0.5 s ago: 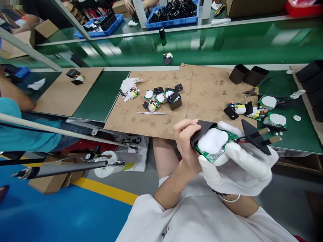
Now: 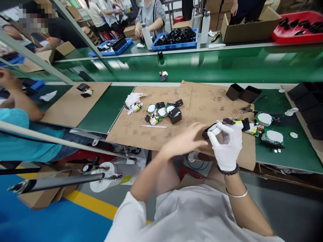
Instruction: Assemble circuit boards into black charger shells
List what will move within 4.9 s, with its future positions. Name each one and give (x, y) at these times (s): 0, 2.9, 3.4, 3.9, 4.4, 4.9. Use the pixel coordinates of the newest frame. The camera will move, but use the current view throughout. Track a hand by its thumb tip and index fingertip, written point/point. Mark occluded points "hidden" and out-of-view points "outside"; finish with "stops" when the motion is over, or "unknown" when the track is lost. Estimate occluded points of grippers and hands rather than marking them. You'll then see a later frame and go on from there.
black charger shell: hidden (205, 169) (206, 166) (206, 161) (209, 137) (211, 158)
circuit board with plug cover: hidden hidden hidden (214, 162) (211, 136) (210, 153)
left hand: (206, 134)/(207, 122) (219, 175)/(218, 147) (220, 171)/(221, 147) (218, 159)/(217, 140) (215, 147)/(211, 127) (218, 178)/(218, 147)

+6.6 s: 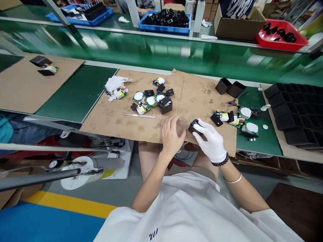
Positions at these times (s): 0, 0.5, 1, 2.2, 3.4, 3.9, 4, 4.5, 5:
black charger shell: (195, 127) (204, 126) (205, 130) (205, 133) (223, 117) (215, 36) (215, 35) (205, 55) (205, 55)
circuit board with plug cover: (196, 125) (204, 123) (204, 128) (204, 132) hidden hidden hidden hidden hidden
black charger shell: (223, 85) (223, 85) (223, 85) (223, 85) (223, 85) (223, 85) (223, 85) (223, 85) (190, 112)
left hand: (183, 128)/(179, 117) (182, 126)/(179, 117) (204, 133)/(204, 121) (199, 135)/(202, 126) (188, 126)/(193, 125) (190, 128)/(194, 126) (189, 128)/(193, 126) (189, 128)/(194, 126) (193, 129)/(181, 113)
right hand: (196, 132)/(192, 126) (206, 132)/(204, 126) (202, 136)/(206, 125) (202, 136)/(197, 129) (229, 122)/(210, 115) (216, 51)/(221, 50) (212, 49)/(218, 49) (219, 75)/(225, 70) (190, 112)/(196, 114)

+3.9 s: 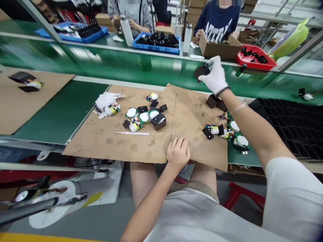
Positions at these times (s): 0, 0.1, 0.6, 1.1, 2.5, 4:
black charger shell: (202, 73) (202, 68) (194, 83) stops
black charger shell: (212, 101) (212, 101) (212, 101) (183, 130) (159, 154) (165, 141)
left hand: (184, 145)/(189, 142) (183, 145)/(188, 143) (183, 144)/(188, 143) (188, 147)/(175, 131) (165, 156)/(155, 146) (171, 143)/(160, 133)
right hand: (204, 75)/(207, 73) (200, 72)/(205, 71) (208, 93)/(213, 89) (184, 130)/(189, 132) (156, 128)/(158, 118) unknown

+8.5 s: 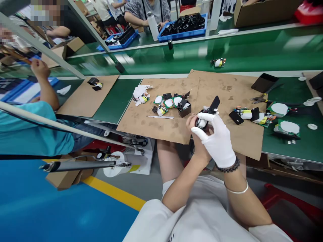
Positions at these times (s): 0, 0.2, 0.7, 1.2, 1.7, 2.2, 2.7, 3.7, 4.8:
black charger shell: (201, 125) (215, 122) (228, 113) (224, 123) (232, 116) (220, 125) (206, 135) (217, 133) hidden
circuit board with plug cover: (202, 122) (214, 118) (231, 109) (226, 119) (221, 122) (215, 126) (208, 131) (225, 130) hidden
right hand: (193, 126)/(197, 115) (209, 122)/(204, 116) (221, 119)/(219, 109) (222, 124)/(223, 117) (238, 114)/(239, 110) (220, 127)/(227, 120) (222, 135)/(219, 118) (215, 134)/(229, 119) unknown

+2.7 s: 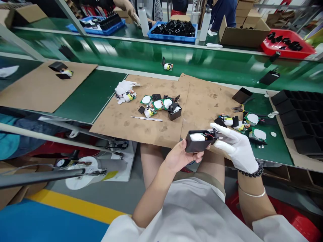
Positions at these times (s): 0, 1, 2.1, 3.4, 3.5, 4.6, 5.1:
black charger shell: (198, 141) (206, 139) hidden (219, 71) stops
circuit board with plug cover: (199, 137) (213, 136) hidden hidden hidden hidden hidden
black charger shell: (242, 95) (242, 95) (242, 95) (242, 95) (242, 95) hidden (186, 142)
circuit board with plug cover: (168, 66) (168, 66) hidden (215, 133) (215, 130) (210, 121) (206, 120)
left hand: (186, 138)/(205, 142) (205, 145)/(201, 129) unknown
right hand: (212, 141)/(209, 125) (204, 140)/(217, 126) unknown

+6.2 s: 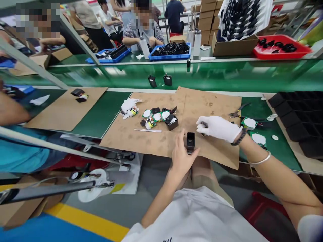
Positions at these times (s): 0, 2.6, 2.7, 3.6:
black charger shell: (191, 142) (197, 162) (197, 161) (196, 148)
circuit board with plug cover: (203, 128) hidden hidden (202, 148)
left hand: (196, 148)/(185, 129) (203, 168)/(208, 144) (204, 166)/(207, 143) (200, 155)/(204, 137)

